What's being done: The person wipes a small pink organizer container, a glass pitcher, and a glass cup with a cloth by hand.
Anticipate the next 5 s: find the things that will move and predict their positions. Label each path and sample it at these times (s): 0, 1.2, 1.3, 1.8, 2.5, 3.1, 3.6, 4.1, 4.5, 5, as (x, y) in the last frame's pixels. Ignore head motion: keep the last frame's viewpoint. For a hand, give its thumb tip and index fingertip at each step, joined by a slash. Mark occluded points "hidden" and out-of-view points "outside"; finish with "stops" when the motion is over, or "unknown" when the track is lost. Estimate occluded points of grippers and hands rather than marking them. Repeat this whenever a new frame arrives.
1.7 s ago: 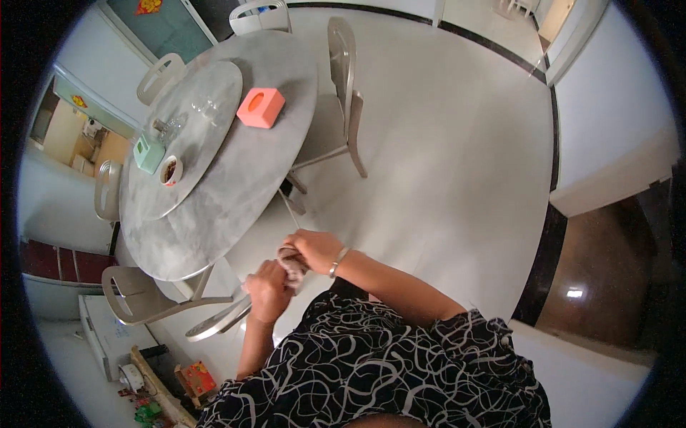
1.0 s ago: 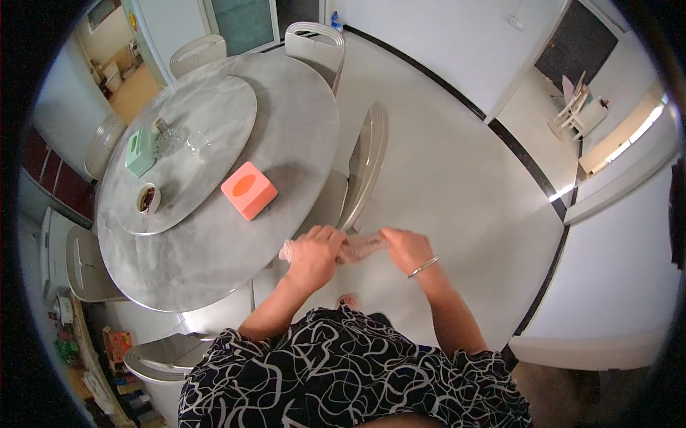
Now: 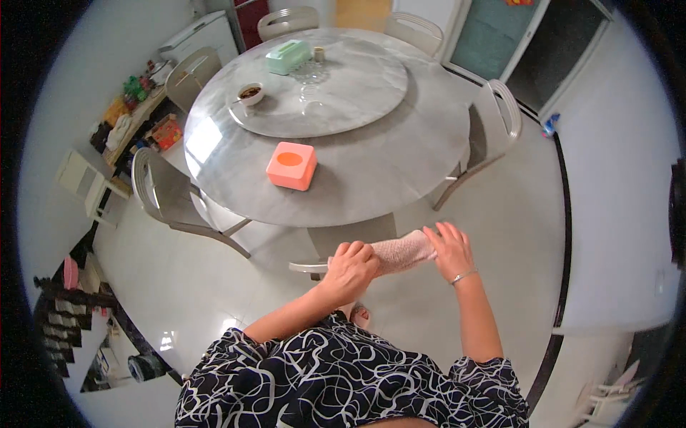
pink square container with oval opening: (292, 166) (292, 166) (292, 166) (292, 166) (300, 173) (427, 279) (478, 394) (511, 407) (543, 424) outside
pale pink cloth: (401, 253) (393, 269) (395, 270) (391, 269) (425, 248) (462, 260) (507, 377) (518, 411) (550, 425) outside
left hand: (376, 275)/(372, 265) (377, 274)/(376, 270) (378, 275)/(378, 270) (377, 281)/(386, 262) (289, 168)/(287, 175) (425, 256)/(429, 244) (495, 376)/(496, 369) (523, 401)/(521, 394) (549, 419)/(549, 414) (566, 426)/(567, 422)
right hand: (436, 250)/(425, 232) (403, 281)/(402, 266) (405, 281)/(402, 267) (407, 277)/(394, 261) (437, 261)/(441, 240) (453, 288)/(475, 258) (500, 383)/(514, 370) (506, 418)/(522, 411) (551, 426)/(553, 419) outside

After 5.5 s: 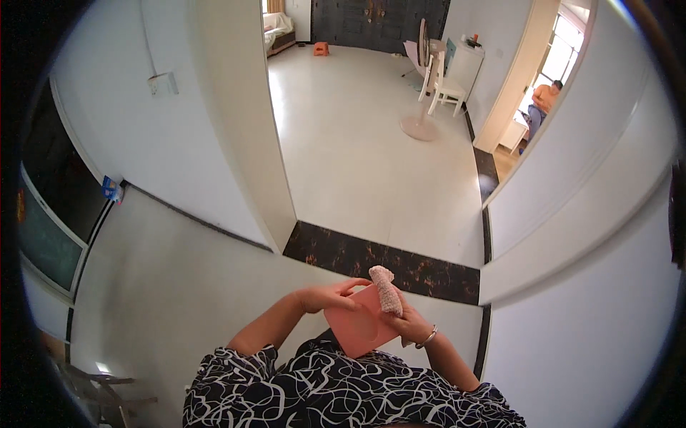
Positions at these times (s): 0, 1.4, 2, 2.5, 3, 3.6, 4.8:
pink square container with oval opening: (360, 321) (348, 98) (309, 69) (285, 54) (260, 57) (236, 61) (200, 64)
pale pink cloth: (386, 291) (357, 97) (320, 74) (294, 58) (270, 61) (236, 63) (197, 69)
left hand: (358, 307)/(371, 286) (348, 113)/(336, 112) (308, 76)/(296, 83) (285, 63)/(273, 70) (260, 61)/(251, 68) (234, 65)/(230, 71) (199, 69)/(195, 76)
right hand: (381, 316)/(385, 285) (357, 100)/(359, 98) (321, 78)/(320, 76) (293, 60)/(292, 58) (267, 61)/(265, 64) (237, 62)/(234, 63) (196, 68)/(194, 70)

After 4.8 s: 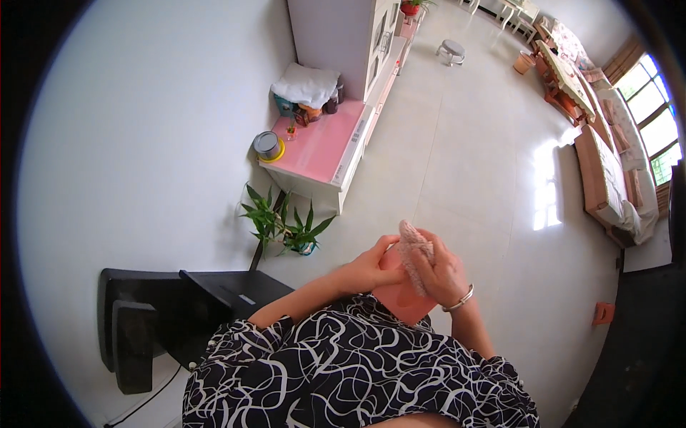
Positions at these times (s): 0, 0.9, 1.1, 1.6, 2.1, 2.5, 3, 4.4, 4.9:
pink square container with oval opening: (405, 289) (441, 236) (445, 241) (436, 229) (447, 242) (449, 215) (456, 194) (438, 219) (502, 254)
pale pink cloth: (415, 251) (444, 188) (442, 196) (451, 194) (456, 203) (477, 210) (485, 205) (467, 216) (500, 198)
left hand: (406, 272)/(400, 237) (429, 234)/(424, 188) (439, 241)/(431, 194) (440, 224)/(426, 191) (444, 233)/(435, 204) (447, 216)/(433, 182) (450, 197)/(428, 165) (441, 221)/(419, 188) (509, 237)/(503, 218)
right hand: (415, 251)/(415, 230) (455, 179)/(431, 180) (452, 185)/(431, 182) (450, 205)/(448, 183) (467, 191)/(457, 203) (489, 210)/(483, 202) (485, 203)/(482, 192) (475, 210)/(482, 196) (508, 199)/(508, 180)

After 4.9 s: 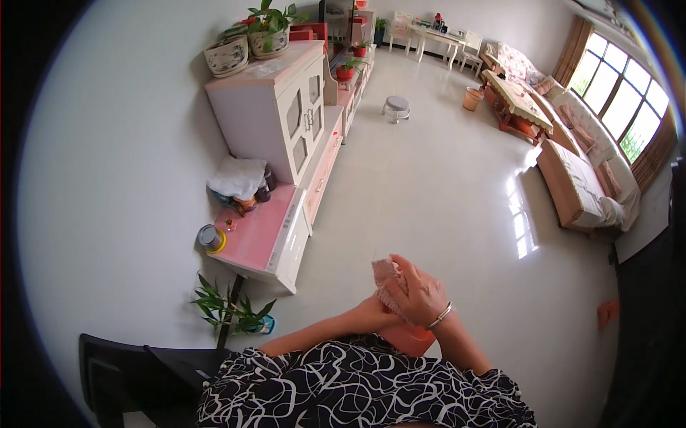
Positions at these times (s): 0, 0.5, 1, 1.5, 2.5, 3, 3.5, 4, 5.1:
pink square container with oval opening: (407, 334) (432, 299) (457, 233) (460, 183) (483, 142) (478, 112) (474, 95) (469, 78) (441, 58)
pale pink cloth: (387, 280) (439, 274) (448, 192) (471, 183) (482, 128) (487, 120) (482, 96) (479, 82) (447, 53)
left hand: (409, 317)/(409, 294) (432, 293)/(419, 266) (458, 225)/(459, 220) (459, 180)/(449, 169) (483, 135)/(474, 132) (478, 107)/(468, 107) (473, 86)/(468, 92) (464, 70)/(461, 72) (437, 53)/(435, 56)
right hand: (395, 280)/(398, 258) (450, 264)/(441, 264) (451, 188)/(451, 189) (471, 171)/(464, 178) (484, 123)/(482, 127) (488, 117)/(487, 118) (483, 96)/(482, 95) (478, 81)/(480, 83) (448, 54)/(450, 54)

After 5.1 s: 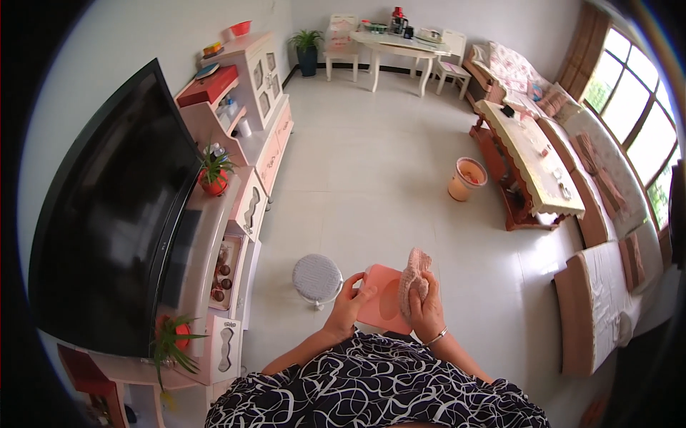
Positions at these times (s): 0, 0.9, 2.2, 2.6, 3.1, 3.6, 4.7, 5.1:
pink square container with oval opening: (386, 300) (394, 179) (364, 86) (361, 86) (383, 97) (381, 87) (375, 91) (374, 95)
pale pink cloth: (414, 279) (412, 146) (376, 78) (374, 81) (365, 80) (401, 87) (389, 88) (384, 86)
left hand: (370, 288)/(367, 275) (379, 174)/(368, 172) (354, 80)/(347, 83) (356, 82)/(347, 85) (379, 91)/(375, 90) (374, 82)/(368, 82) (368, 87)/(361, 86) (363, 87)/(361, 90)
right hand: (413, 289)/(423, 274) (416, 141)/(415, 136) (378, 79)/(380, 76) (375, 82)/(376, 79) (367, 79)/(367, 77) (408, 79)/(401, 81) (387, 84)/(385, 87) (384, 83)/(381, 90)

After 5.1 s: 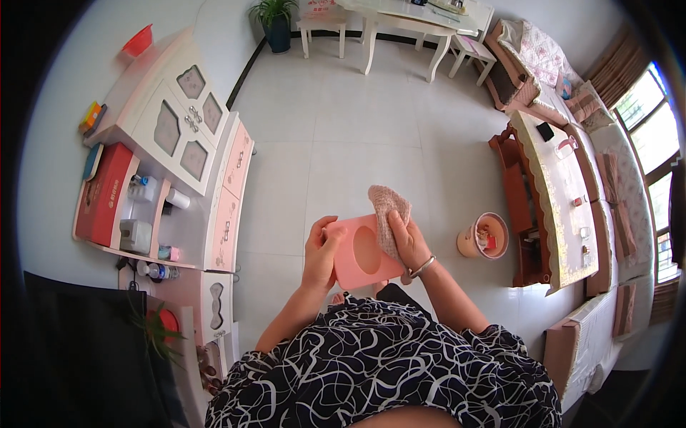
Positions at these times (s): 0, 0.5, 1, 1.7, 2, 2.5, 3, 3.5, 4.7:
pink square container with oval opening: (363, 251) (401, 206) (427, 172) (415, 81) (442, 74) (463, 60) (447, 30) (423, 14) (412, 7)
pale pink cloth: (389, 216) (419, 177) (438, 137) (430, 78) (471, 98) (477, 54) (460, 66) (441, 29) (424, 15)
left hand: (340, 230)/(337, 218) (389, 187)/(381, 183) (420, 141)/(423, 148) (405, 66)/(405, 70) (436, 57)/(439, 64) (458, 48)/(460, 54) (440, 23)/(441, 26) (412, 7)/(416, 12) (407, 2)/(408, 4)
right hand: (389, 217)/(381, 214) (421, 180)/(427, 163) (438, 159)/(441, 141) (431, 87)/(439, 85) (475, 90)/(471, 96) (483, 56)/(474, 55) (457, 52)/(449, 55) (436, 21)/(430, 25) (426, 11)/(424, 15)

